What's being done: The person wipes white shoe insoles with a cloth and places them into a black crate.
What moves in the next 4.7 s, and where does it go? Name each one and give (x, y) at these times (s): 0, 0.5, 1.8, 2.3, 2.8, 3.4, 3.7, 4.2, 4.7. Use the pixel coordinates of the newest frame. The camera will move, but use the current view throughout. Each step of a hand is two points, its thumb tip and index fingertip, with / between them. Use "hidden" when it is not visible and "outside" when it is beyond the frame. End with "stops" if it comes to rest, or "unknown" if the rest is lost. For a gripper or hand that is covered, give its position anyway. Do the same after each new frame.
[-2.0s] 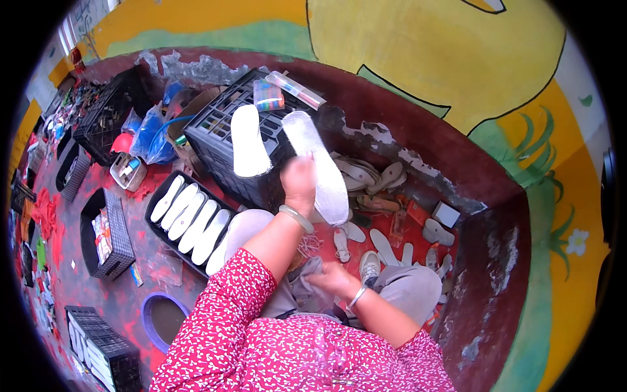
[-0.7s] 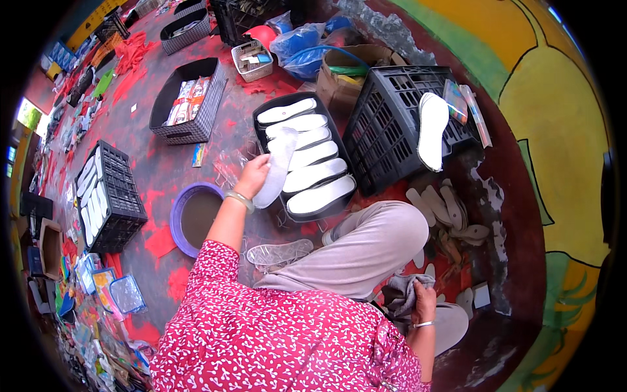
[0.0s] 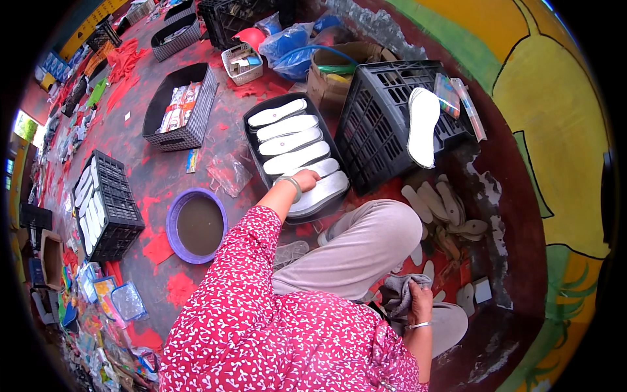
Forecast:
white insole: (318, 193) (322, 196) (316, 195) (322, 222) stops
white insole: (422, 126) (422, 126) (422, 126) (422, 126) (420, 124) (482, 228) (467, 277) (445, 290) (440, 251)
gray cloth: (400, 292) (397, 293) (397, 287) (398, 284) (403, 284) (459, 287) (441, 289) (445, 304) (435, 294)
left hand: (312, 185)/(319, 180) (313, 188)/(320, 184) (301, 214)/(314, 202) (354, 172)/(350, 168) (409, 133)/(401, 136) (448, 253)/(442, 255) (433, 292)/(426, 290) (413, 294)/(407, 289) (437, 218)/(437, 209)
right hand: (411, 280)/(410, 279) (407, 280)/(405, 280) (403, 278)/(401, 277) (404, 276)/(402, 274) (409, 276)/(406, 275) (474, 306)/(464, 269) (454, 283)/(449, 272) (473, 293)/(466, 284) (454, 279)/(450, 274)

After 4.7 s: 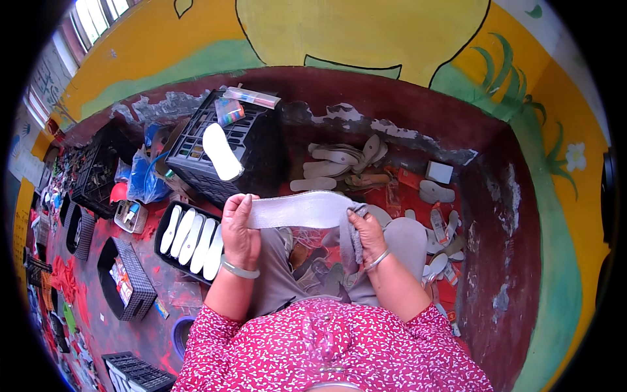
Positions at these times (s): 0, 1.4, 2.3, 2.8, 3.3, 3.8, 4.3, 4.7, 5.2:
white insole: (301, 211) (291, 211) (307, 226) (281, 210) (318, 211) (333, 242) (324, 250) (330, 246) (304, 229)
gray cloth: (351, 235) (322, 209) (339, 223) (353, 225) (340, 227) (359, 215) (369, 216) (335, 232) (377, 228)
left hand: (252, 203)/(250, 197) (302, 218)/(323, 220) (303, 222)/(314, 222) (267, 198)/(281, 195) (313, 195)/(316, 193) (338, 231)/(339, 225) (334, 237)/(333, 232) (331, 252)/(325, 249) (309, 219)/(312, 217)
right hand: (351, 210)/(346, 210) (314, 235)/(320, 207) (337, 208)/(340, 214) (378, 198)/(358, 202) (339, 217)/(332, 214) (352, 205)/(350, 210) (388, 189)/(374, 200) (325, 229)/(341, 231) (406, 189)/(386, 197)

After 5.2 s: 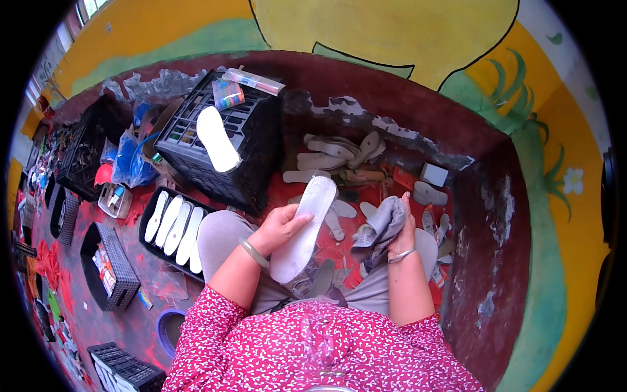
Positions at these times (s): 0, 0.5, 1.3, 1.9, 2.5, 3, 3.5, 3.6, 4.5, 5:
white insole: (304, 228) (323, 240) (297, 203) (297, 199) (299, 204) (309, 216) (296, 202) (300, 204) (317, 229) (327, 234)
gray cloth: (378, 231) (343, 225) (320, 253) (334, 243) (349, 229) (307, 178) (295, 227) (299, 228) (369, 194) (355, 196)
left hand: (312, 219)/(314, 216) (329, 224)/(325, 225) (287, 183)/(290, 194) (277, 180)/(290, 181) (284, 181)/(310, 175) (299, 189)/(320, 188) (280, 184)/(302, 178) (282, 184)/(308, 180) (321, 221)/(331, 201) (330, 237)/(339, 230)
right hand: (411, 194)/(390, 200) (348, 201)/(338, 203) (310, 238)/(312, 241) (323, 233)/(322, 226) (369, 198)/(358, 197) (319, 194)/(311, 173) (307, 249)/(294, 229) (308, 248)/(295, 229) (372, 182)/(365, 169) (357, 185)/(357, 175)

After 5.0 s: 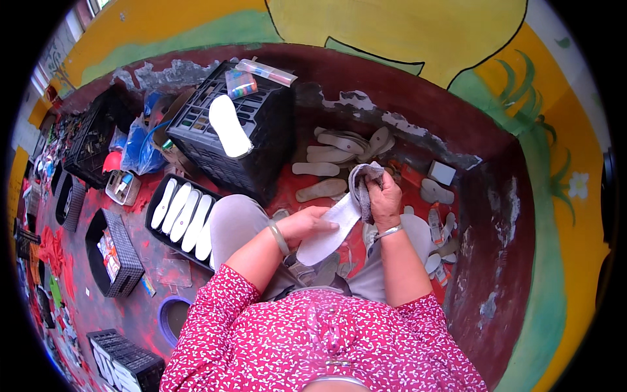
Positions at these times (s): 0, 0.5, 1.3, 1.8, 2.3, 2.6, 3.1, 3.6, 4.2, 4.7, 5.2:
white insole: (335, 223) (329, 223) (310, 181) (258, 170) (133, 224) (158, 216) (191, 222) stops
gray cloth: (363, 187) (402, 179) (331, 215) (326, 252) (340, 236) (337, 234) (344, 234) (343, 236) (341, 237) (342, 236) (338, 230)
left hand: (337, 227)/(347, 220) (328, 226)/(337, 220) (309, 182)/(318, 182) (276, 168)/(288, 164) (142, 225)/(140, 221) (167, 227)/(166, 222) (204, 221)/(203, 219) (209, 223)/(206, 224) (210, 217)/(207, 220) (207, 182)/(211, 188) (240, 147)/(240, 157)
right hand: (366, 177)/(367, 167) (412, 166)/(408, 165) (325, 204)/(323, 203) (321, 245)/(318, 246) (331, 229)/(329, 231) (330, 231)/(328, 232) (338, 233)/(337, 234) (337, 234)/(337, 234) (336, 234)/(335, 233) (336, 233)/(333, 232) (333, 227)/(335, 227)

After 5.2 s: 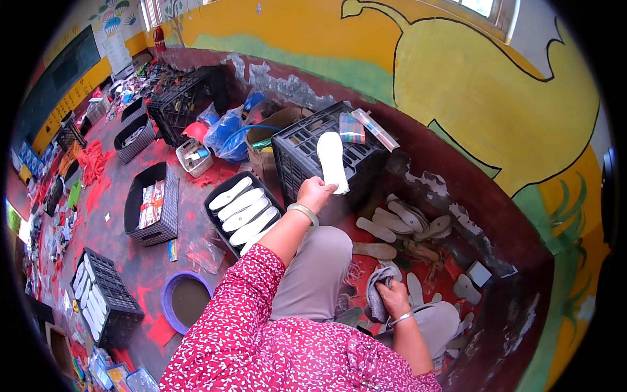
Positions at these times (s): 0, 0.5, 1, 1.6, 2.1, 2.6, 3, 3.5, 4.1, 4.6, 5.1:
white insole: (332, 163) (330, 147) (309, 150) (416, 237) (411, 240) (405, 271) (404, 268) (370, 244) (385, 264) (382, 276) (381, 262)
gray cloth: (380, 288) (376, 286) (381, 285) (392, 282) (390, 280) (418, 278) (430, 278) (390, 281) (399, 270) (388, 275) (382, 284)
left hand: (332, 184)/(327, 192) (321, 168)/(320, 172) (299, 179)/(306, 181) (386, 271)/(386, 269) (386, 273)/(392, 265) (366, 291)/(374, 287) (362, 271)/(364, 270) (380, 250)/(387, 245) (378, 277)/(379, 275) (386, 250)/(389, 254) (381, 226)/(385, 236)
right hand: (378, 284)/(379, 284) (376, 282)/(378, 280) (378, 279)/(376, 278) (396, 271)/(392, 263) (393, 270)/(390, 264) (425, 267)/(424, 261) (440, 266)/(439, 261) (397, 267)/(396, 261) (402, 263)/(399, 256) (389, 266)/(388, 262) (377, 280)/(380, 273)

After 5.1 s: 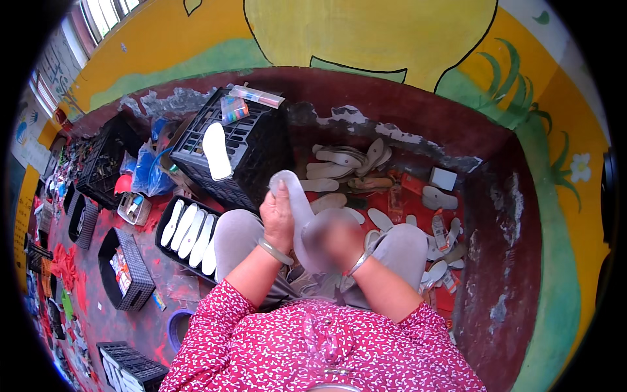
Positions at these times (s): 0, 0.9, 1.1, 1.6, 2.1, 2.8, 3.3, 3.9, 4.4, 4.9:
white insole: (300, 220) (277, 182) (268, 167) (324, 221) (330, 245) (305, 257) (304, 258) (290, 256) (306, 263) (292, 218)
gray cloth: (321, 238) (327, 230) (316, 246) (331, 226) (352, 221) (328, 221) (338, 228) (353, 214) (334, 234) (322, 231)
left hand: (280, 184)/(291, 192) (274, 174)/(282, 174) (260, 157)/(269, 155) (327, 219)/(331, 213) (337, 244)/(339, 242) (312, 256)/(312, 252) (314, 260)/(312, 257) (300, 257)/(303, 255) (315, 261)/(313, 260) (290, 235)/(287, 212)
right hand: (313, 237)/(315, 228) (314, 228)/(312, 223) (313, 232)/(310, 231) (332, 212)/(322, 208) (362, 205)/(349, 204) (330, 225)/(326, 208) (334, 216)/(331, 214) (379, 203)/(356, 193) (332, 219)/(327, 214) (343, 209)/(327, 211)

